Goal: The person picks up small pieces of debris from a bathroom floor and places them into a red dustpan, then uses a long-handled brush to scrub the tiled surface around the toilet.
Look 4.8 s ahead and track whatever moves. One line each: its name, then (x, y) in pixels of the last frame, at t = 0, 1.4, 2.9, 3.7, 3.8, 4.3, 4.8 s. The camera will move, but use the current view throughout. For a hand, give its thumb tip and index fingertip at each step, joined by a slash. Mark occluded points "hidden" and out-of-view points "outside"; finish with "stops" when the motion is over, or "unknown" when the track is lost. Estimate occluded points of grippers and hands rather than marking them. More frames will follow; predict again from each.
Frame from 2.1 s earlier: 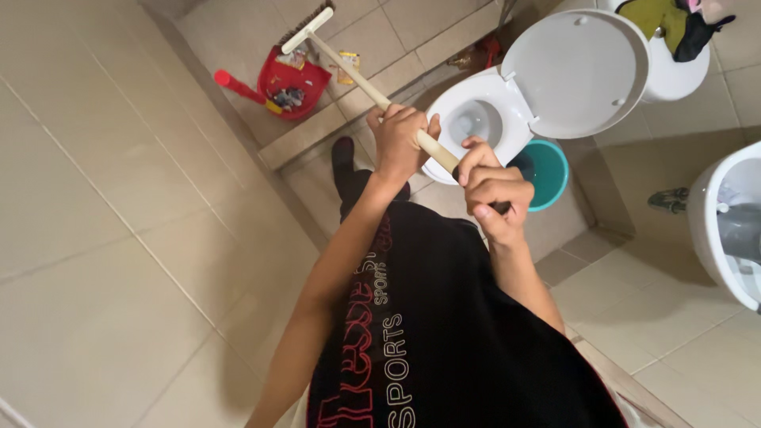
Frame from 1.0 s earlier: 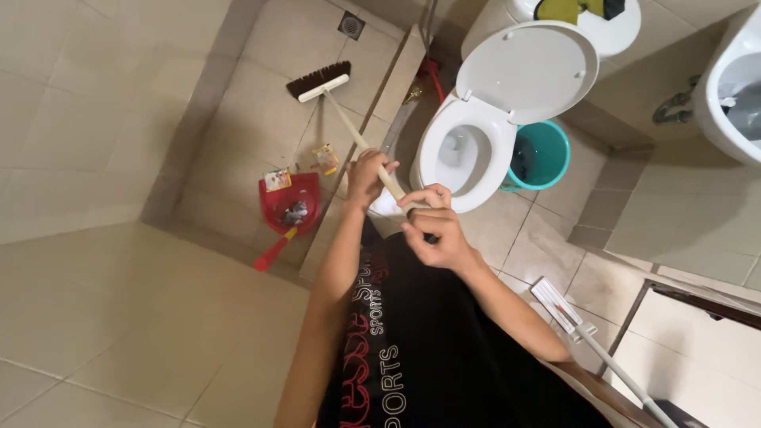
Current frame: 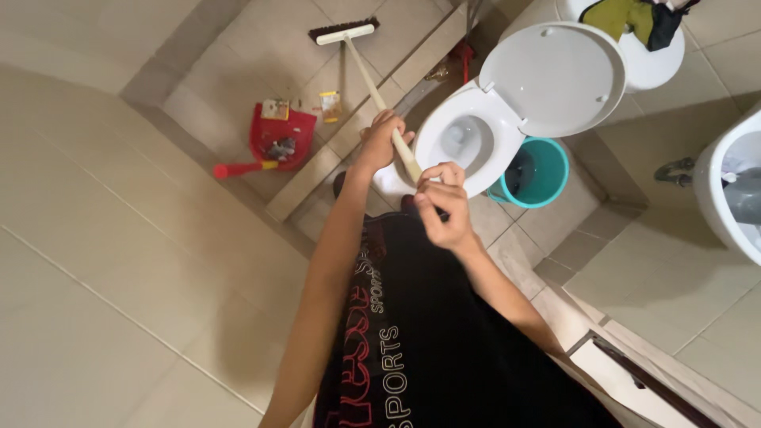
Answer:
cream long-handled broom: (378, 101) (408, 151) (385, 62) (379, 72) (384, 77) (399, 110) (387, 136)
white and orange printed wrapper: (275, 109) (306, 127) (277, 128) stops
left hand: (411, 135)/(397, 131) (450, 166)/(429, 167) (418, 104)/(405, 100) (412, 108)/(399, 104) (417, 114)/(404, 109) (436, 138)/(421, 137) (427, 145)/(413, 149)
right hand: (415, 199)/(417, 205) (501, 231)/(510, 238) (414, 157)/(412, 171) (410, 161)/(416, 170) (417, 166)/(423, 176) (450, 199)/(461, 206) (458, 214)/(469, 218)

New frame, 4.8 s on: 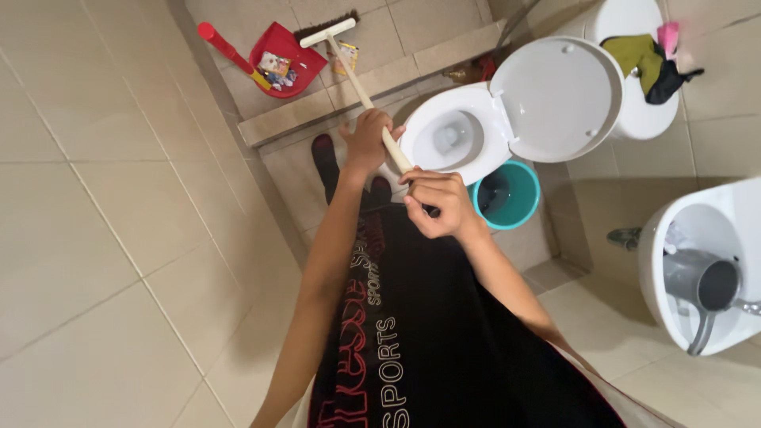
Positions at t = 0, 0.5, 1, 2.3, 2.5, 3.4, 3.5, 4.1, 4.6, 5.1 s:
cream long-handled broom: (365, 100) (324, 109) (321, 78) (317, 17) (322, 15) (347, 71) (350, 72) (360, 30) (333, 9) outside
left hand: (404, 130)/(389, 129) (376, 132)/(362, 135) (378, 107)/(364, 113) (374, 64)/(362, 74) (376, 56)/(364, 69) (399, 93)/(390, 105) (398, 92)/(388, 103) (407, 67)/(394, 78) (388, 48)/(375, 58) (362, 29)/(350, 42)
right hand: (408, 194)/(417, 202) (395, 190)/(409, 202) (385, 171)/(394, 188) (357, 78)/(356, 107) (364, 75)/(365, 102) (415, 122)/(414, 147) (416, 124)/(416, 149) (425, 125)/(418, 147) (377, 77)/(378, 103) (349, 67)/(350, 88)

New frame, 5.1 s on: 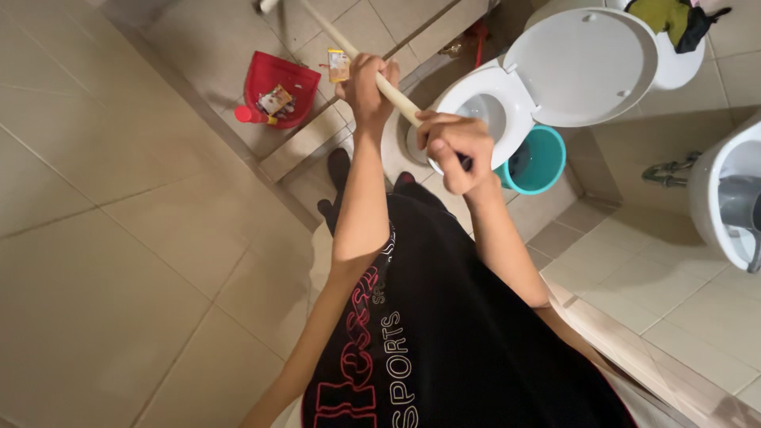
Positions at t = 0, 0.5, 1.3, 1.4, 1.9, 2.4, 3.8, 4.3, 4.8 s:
cream long-handled broom: (348, 49) (353, 58) (377, 96) (380, 108) (389, 85) (361, 61) (351, 70) (364, 83) (378, 89)
left hand: (397, 66)/(386, 81) (406, 73)/(397, 84) (427, 98)/(418, 109) (430, 101)/(421, 111) (438, 89)/(422, 103) (421, 74)/(406, 77) (397, 89)/(391, 102) (407, 94)/(400, 106) (425, 93)/(418, 104)
right hand: (437, 142)/(437, 159) (467, 119)/(462, 144) (503, 149)/(506, 170) (513, 148)/(513, 168) (477, 178)/(479, 190) (427, 175)/(444, 187) (420, 152)/(441, 166) (464, 154)/(486, 163) (506, 154)/(515, 168)

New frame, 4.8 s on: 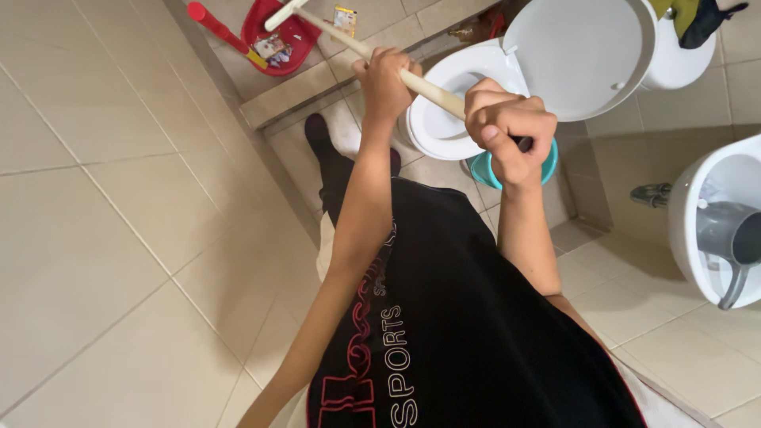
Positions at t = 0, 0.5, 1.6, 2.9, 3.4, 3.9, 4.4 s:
cream long-handled broom: (360, 48) (391, 49) (381, 41) (364, 14) (349, 15) (334, 33) (324, 54)
left hand: (418, 66)/(409, 77) (436, 73)/(424, 87) (431, 67)/(416, 82) (420, 48)/(409, 63) (403, 48)/(392, 61) (387, 60)/(376, 74) (384, 69)/(373, 85)
right hand: (484, 127)/(495, 146) (468, 144)/(488, 163) (460, 146)/(477, 162) (441, 84)/(462, 110) (404, 100)/(426, 116) (399, 132)/(420, 142) (422, 129)/(441, 143)

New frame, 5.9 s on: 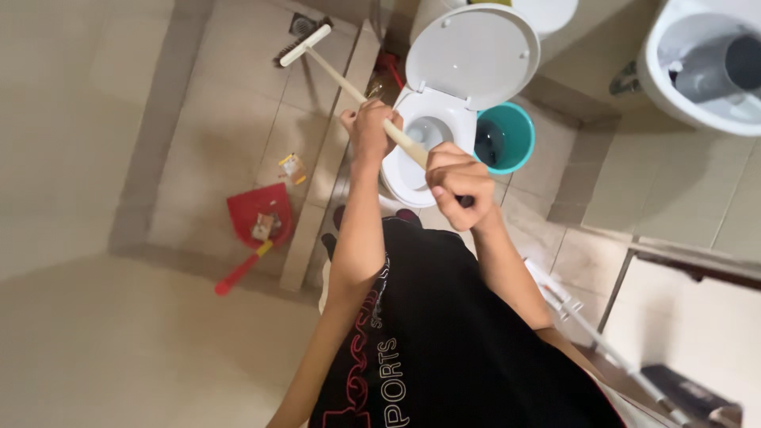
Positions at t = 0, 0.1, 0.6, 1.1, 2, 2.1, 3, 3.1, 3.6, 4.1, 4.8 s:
cream long-handled broom: (357, 95) (365, 90) (362, 99) (358, 99) (365, 103) (362, 105) (298, 171) (293, 168) (252, 170) (247, 157) (292, 149)
yellow and white sachet wrapper: (291, 169) (291, 169) (291, 169) (291, 169) (291, 169) (291, 169) (291, 169) (277, 155) (237, 145) (258, 132) (258, 132)
left hand: (398, 115)/(391, 125) (401, 114)/(393, 123) (392, 132)/(382, 124) (389, 131)/(380, 124) (401, 123)/(374, 108) (400, 122)/(371, 111) (352, 142)/(339, 151) (348, 143)/(338, 151) (305, 149)/(301, 155) (298, 140)/(289, 142) (340, 140)/(311, 134)
right hand: (436, 185)/(448, 199) (432, 184)/(444, 197) (404, 167)/(411, 180) (394, 185)/(408, 192) (405, 150)/(410, 165) (417, 151)/(416, 161) (374, 193)/(390, 212) (360, 200)/(379, 217) (327, 221)/(341, 235) (339, 226)/(352, 242) (382, 250)/(391, 249)

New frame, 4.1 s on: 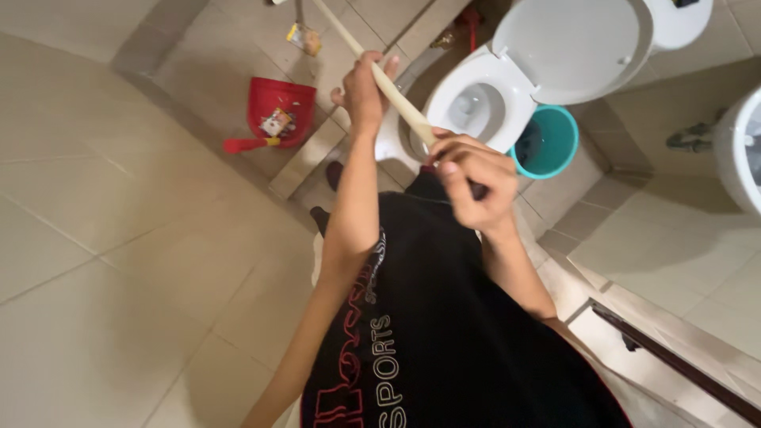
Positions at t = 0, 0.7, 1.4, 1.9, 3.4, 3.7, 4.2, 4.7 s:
cream long-handled broom: (356, 46) (406, 61) (460, 98) (477, 118) (454, 81) (455, 86) (446, 105) (468, 94)
yellow and white sachet wrapper: (304, 38) (304, 38) (304, 38) (304, 38) (304, 38) (304, 38) (376, 82) (429, 122)
left hand: (393, 60)/(380, 58) (436, 79)/(407, 60) (480, 120)/(456, 97) (482, 141)/(456, 127) (438, 65)/(448, 50) (461, 78)/(443, 52) (459, 84)/(449, 81) (474, 89)/(465, 94)
right hand: (453, 155)/(450, 179) (469, 201)/(481, 203) (492, 168)/(486, 157) (494, 180)/(490, 153) (494, 165)/(495, 146) (498, 160)/(497, 144) (502, 167)/(500, 158) (492, 174)/(492, 164)

